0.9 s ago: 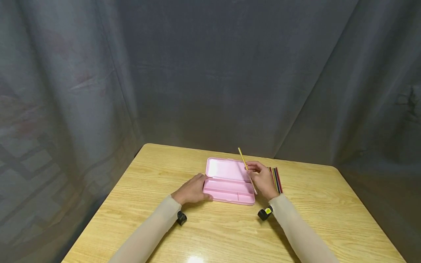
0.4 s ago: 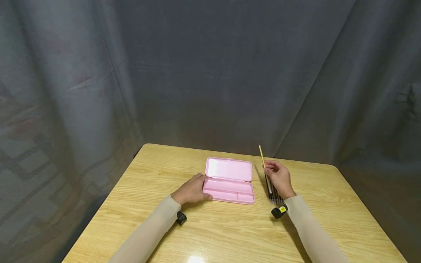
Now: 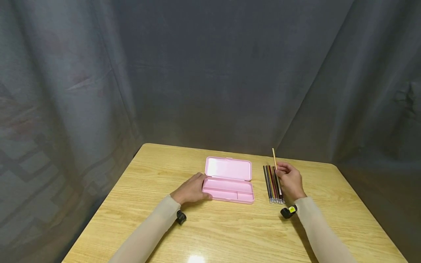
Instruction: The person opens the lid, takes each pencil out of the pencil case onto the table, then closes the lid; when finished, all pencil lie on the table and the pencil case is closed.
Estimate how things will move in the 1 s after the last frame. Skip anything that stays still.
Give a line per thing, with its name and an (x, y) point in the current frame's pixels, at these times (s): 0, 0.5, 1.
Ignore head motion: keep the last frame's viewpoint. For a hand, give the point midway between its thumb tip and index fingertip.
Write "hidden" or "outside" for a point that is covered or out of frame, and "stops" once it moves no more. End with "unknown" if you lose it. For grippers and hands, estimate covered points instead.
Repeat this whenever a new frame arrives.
yellow pencil: (277, 172) (285, 177) (285, 184)
right hand: (281, 168) (289, 173) (289, 180)

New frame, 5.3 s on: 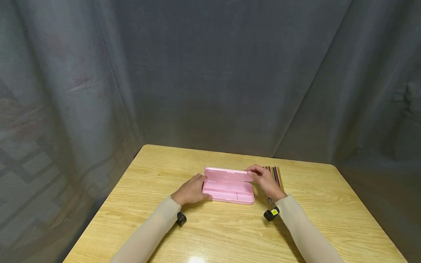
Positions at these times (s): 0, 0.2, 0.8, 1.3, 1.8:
pink pencil case lid: (229, 175) (228, 179) (228, 183) (228, 186) (227, 189)
left hand: (212, 191) (213, 191) (208, 182) (216, 188) (216, 190)
right hand: (250, 173) (249, 177) (248, 187) (245, 191) (242, 193)

